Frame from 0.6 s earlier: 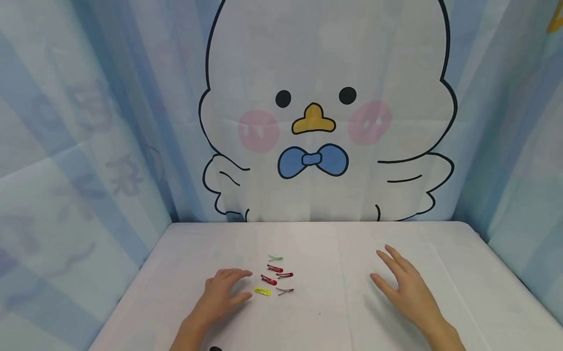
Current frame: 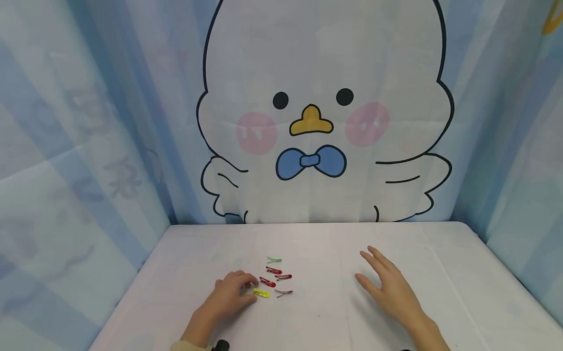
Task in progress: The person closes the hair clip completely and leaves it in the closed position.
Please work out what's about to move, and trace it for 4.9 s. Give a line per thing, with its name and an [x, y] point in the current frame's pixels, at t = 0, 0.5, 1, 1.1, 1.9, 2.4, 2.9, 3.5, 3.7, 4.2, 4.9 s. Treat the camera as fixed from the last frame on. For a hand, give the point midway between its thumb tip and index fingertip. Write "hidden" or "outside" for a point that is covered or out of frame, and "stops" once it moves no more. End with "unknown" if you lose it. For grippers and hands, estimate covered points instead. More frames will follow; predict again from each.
yellow hair clip: [262, 293] [262, 294] [262, 293] [265, 290] [286, 282] [298, 278] [304, 276] stops
left hand: [260, 291] [262, 291] [263, 291] [265, 289] [285, 282] [297, 277] [305, 274] stops
right hand: [359, 262] [351, 262] [343, 260] [342, 260] [333, 259] [323, 262] [316, 267] [314, 275] stops

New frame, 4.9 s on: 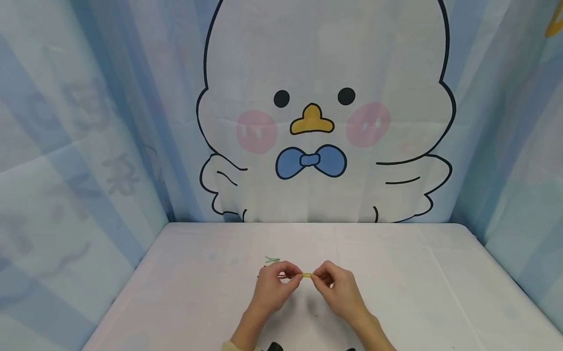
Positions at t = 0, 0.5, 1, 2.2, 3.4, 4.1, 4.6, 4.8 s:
yellow hair clip: [307, 275] [308, 274] [308, 276] [320, 263] [344, 256] [349, 260] stops
left hand: [303, 273] [302, 272] [302, 272] [276, 275] [277, 286] stops
right hand: [314, 276] [313, 274] [311, 275] [326, 263] [348, 256] [353, 260] stops

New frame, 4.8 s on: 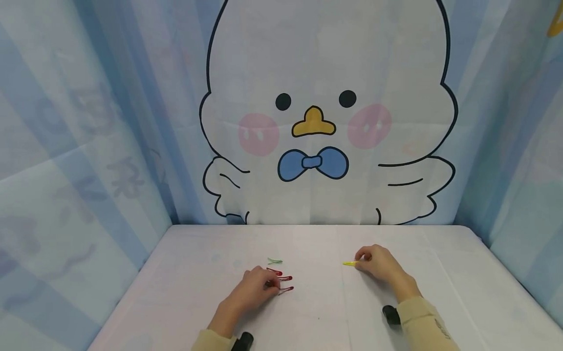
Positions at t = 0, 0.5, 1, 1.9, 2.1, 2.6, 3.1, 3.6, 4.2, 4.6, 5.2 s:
red hair clip: [286, 289] [288, 284] [289, 281] [297, 277] [298, 276] [301, 275] [307, 280] stops
left hand: [280, 289] [282, 283] [284, 279] [291, 274] [292, 273] [296, 272] [301, 275] stops
right hand: [357, 262] [359, 257] [354, 257] [341, 258] [336, 261] [321, 269] [315, 276] [317, 276] [314, 278] stops

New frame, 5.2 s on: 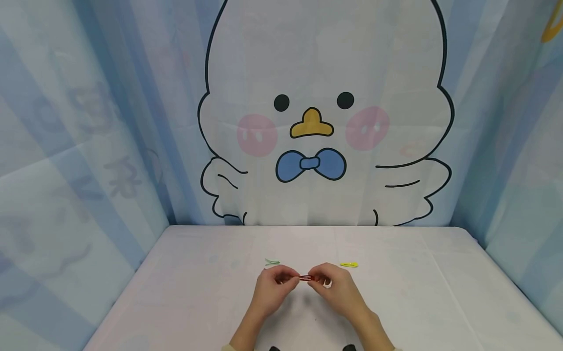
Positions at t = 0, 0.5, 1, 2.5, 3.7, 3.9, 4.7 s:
red hair clip: [306, 278] [307, 278] [309, 275] [339, 267] [350, 272] stops
left hand: [301, 275] [302, 276] [292, 269] [260, 275] stops
right hand: [310, 278] [311, 279] [315, 275] [344, 267] [355, 270] stops

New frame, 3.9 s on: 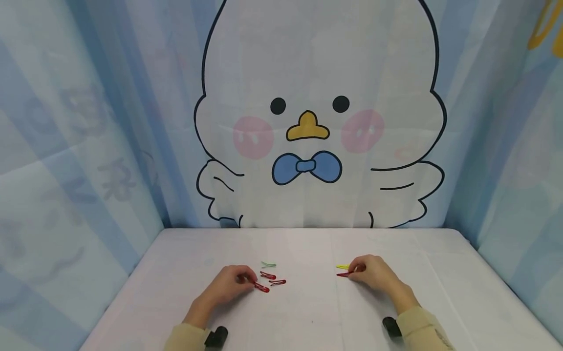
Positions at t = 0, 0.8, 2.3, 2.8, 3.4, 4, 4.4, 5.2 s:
red hair clip: [261, 287] [262, 286] [279, 276] [286, 273] [295, 273] [301, 275] stops
left hand: [257, 282] [258, 282] [272, 272] [280, 269] [288, 269] [293, 270] [295, 272] [297, 274]
right hand: [350, 273] [352, 273] [345, 261] [333, 261] [317, 267] [309, 273] stops

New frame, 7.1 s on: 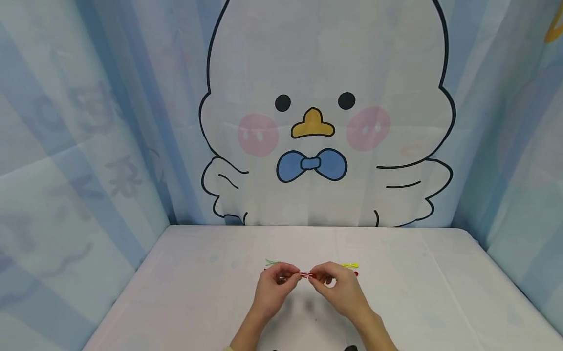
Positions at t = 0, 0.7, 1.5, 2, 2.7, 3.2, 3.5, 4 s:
red hair clip: [306, 275] [307, 273] [322, 267] [332, 268] [343, 269] [349, 277] [350, 282] [349, 284]
left hand: [301, 270] [296, 268] [277, 267] [273, 271] [275, 275] stops
right hand: [312, 277] [315, 275] [328, 269] [337, 269] [349, 271] [354, 276] [355, 280] [355, 283]

